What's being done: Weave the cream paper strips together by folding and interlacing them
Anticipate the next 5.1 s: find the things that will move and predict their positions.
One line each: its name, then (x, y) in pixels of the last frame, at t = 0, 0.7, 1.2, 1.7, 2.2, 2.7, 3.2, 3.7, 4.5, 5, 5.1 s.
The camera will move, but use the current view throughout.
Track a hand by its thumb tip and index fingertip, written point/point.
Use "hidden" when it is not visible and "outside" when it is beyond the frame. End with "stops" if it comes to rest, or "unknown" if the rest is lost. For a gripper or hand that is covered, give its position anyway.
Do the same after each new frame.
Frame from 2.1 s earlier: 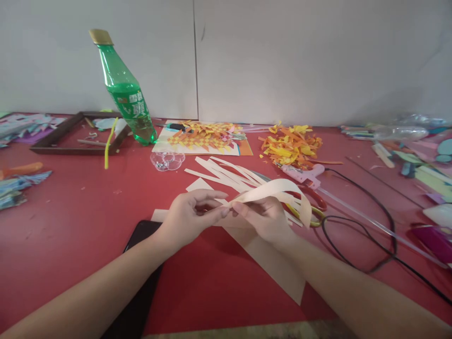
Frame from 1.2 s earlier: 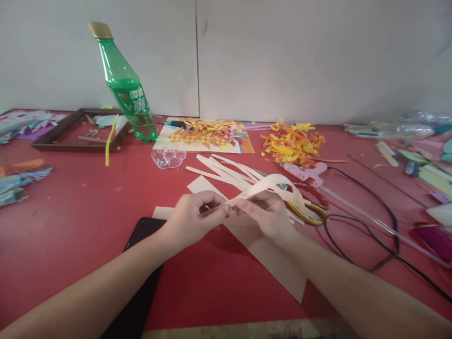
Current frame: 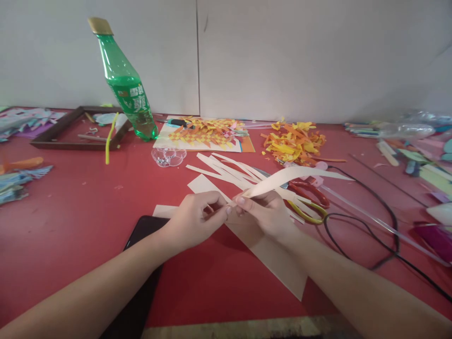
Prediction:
long cream paper strip: (268, 183) (271, 180) (260, 182) (250, 189) (246, 193) (236, 201) (233, 208) (231, 206) (230, 210) (203, 256) (205, 255)
left hand: (229, 209)/(224, 219) (228, 208)/(231, 217) (224, 205)/(223, 215) (234, 215)/(235, 227) (232, 214)/(234, 228) (233, 215)/(230, 230) (231, 217)/(229, 234) (232, 210)/(230, 227) (226, 214)/(224, 232) (232, 214)/(230, 230) (232, 215)/(231, 230)
right hand: (237, 198)/(236, 210) (234, 202)/(232, 210) (238, 195)/(241, 207) (235, 205)/(243, 216) (239, 201)/(244, 213) (236, 205)/(242, 215) (239, 199)/(245, 211) (236, 201)/(238, 211) (239, 195)/(245, 208) (233, 206)/(238, 215) (233, 206)/(240, 215)

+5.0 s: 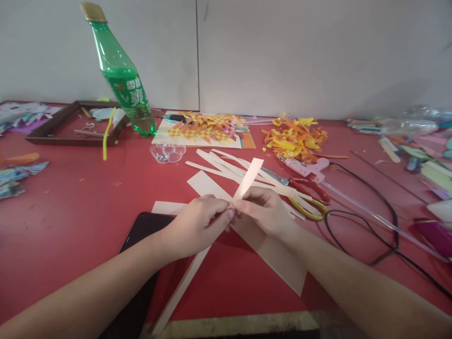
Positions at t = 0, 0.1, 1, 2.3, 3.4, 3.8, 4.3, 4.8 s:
long cream paper strip: (203, 252) (205, 252) (201, 250) (203, 253) (201, 253) (198, 255) (198, 258) (196, 263)
right hand: (234, 203)/(238, 212) (234, 202)/(240, 212) (237, 199)/(242, 209) (247, 188)/(254, 199) (241, 191)/(246, 205) (235, 201)/(240, 209) (239, 202)/(246, 208) (242, 192)/(250, 201)

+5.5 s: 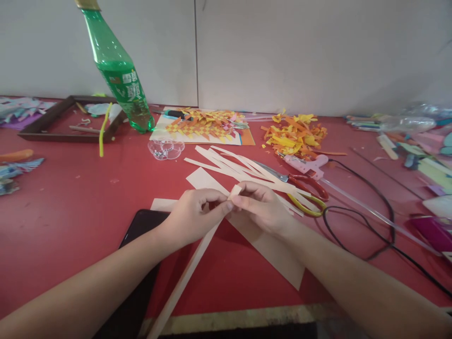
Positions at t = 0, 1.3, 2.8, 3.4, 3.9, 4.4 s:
long cream paper strip: (195, 260) (250, 260) (291, 260) (283, 257) (259, 234) (250, 234)
left hand: (233, 203)/(233, 216) (230, 191)/(224, 197) (231, 205)/(231, 210) (229, 197)/(228, 203) (202, 169)/(203, 179) (232, 192)/(223, 201)

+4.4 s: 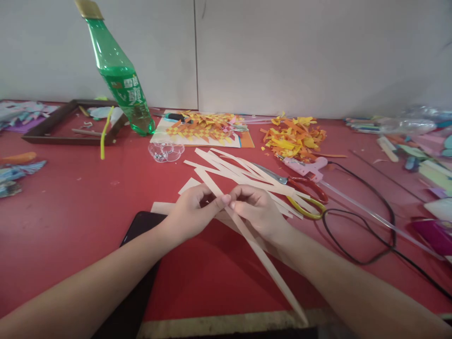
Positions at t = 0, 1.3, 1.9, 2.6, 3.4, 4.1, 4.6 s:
long cream paper strip: (249, 237) (213, 187) (166, 164) (244, 233) (265, 260) (257, 267) (258, 265)
left hand: (231, 195)/(223, 204) (231, 193)/(223, 196) (180, 159)/(177, 170) (246, 223)/(233, 244) (226, 192)/(220, 194) (233, 208)/(231, 207) (230, 197)/(227, 201)
right hand: (232, 204)/(234, 207) (231, 202)/(234, 206) (237, 203)/(239, 206) (240, 190)/(246, 207) (239, 194)/(238, 192) (233, 203)/(235, 207) (234, 202)/(237, 206)

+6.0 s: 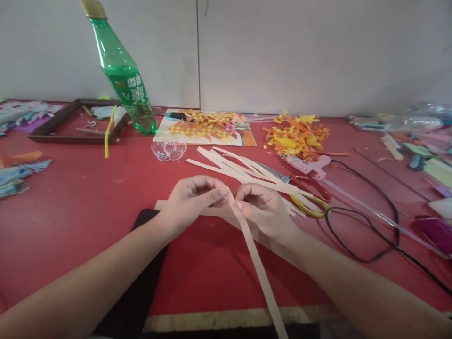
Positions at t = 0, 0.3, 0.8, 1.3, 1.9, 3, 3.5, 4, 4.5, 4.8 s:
long cream paper strip: (256, 259) (250, 227) (244, 219) (225, 196) (167, 161) (263, 237) (266, 244) (256, 243) (253, 257) (251, 259)
left hand: (228, 189)/(225, 193) (206, 165)/(200, 173) (235, 200)/(225, 204) (225, 183)/(220, 191) (181, 158)/(178, 168) (217, 180)/(208, 150) (215, 183)/(208, 155) (217, 183)/(212, 166) (227, 195)/(226, 186) (225, 188)/(222, 190)
right hand: (235, 202)/(238, 206) (233, 205)/(235, 208) (232, 203)/(236, 205) (233, 202)/(235, 205) (237, 202)/(239, 205) (245, 205)/(257, 225) (244, 208)/(256, 227) (242, 205)/(247, 227) (232, 200)/(240, 213) (235, 196)/(243, 211)

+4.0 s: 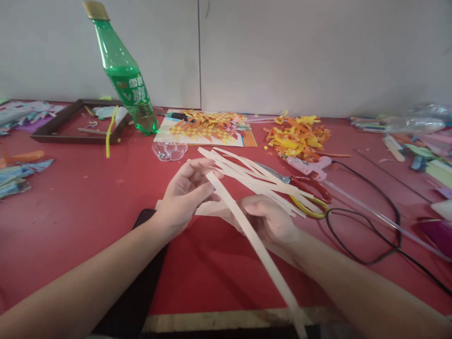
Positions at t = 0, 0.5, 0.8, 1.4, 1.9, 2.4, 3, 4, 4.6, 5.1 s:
long cream paper strip: (256, 244) (253, 258) (251, 259) (252, 264) (244, 268) (244, 268) (246, 268) (242, 266) stops
left hand: (217, 183)/(212, 166) (227, 196)/(226, 187) (226, 188)/(223, 190) (234, 200)/(230, 206) (233, 206)/(230, 213) (234, 202)/(228, 209) (233, 199)/(227, 207) (232, 196)/(226, 207) (233, 201)/(226, 209) (232, 198)/(222, 206)
right hand: (242, 205)/(247, 228) (232, 201)/(240, 214) (235, 197)/(244, 211) (233, 198)/(235, 204) (232, 205)/(237, 210) (234, 201)/(237, 208) (235, 200)/(239, 208) (235, 198)/(242, 206) (238, 194)/(240, 204) (235, 199)/(241, 207)

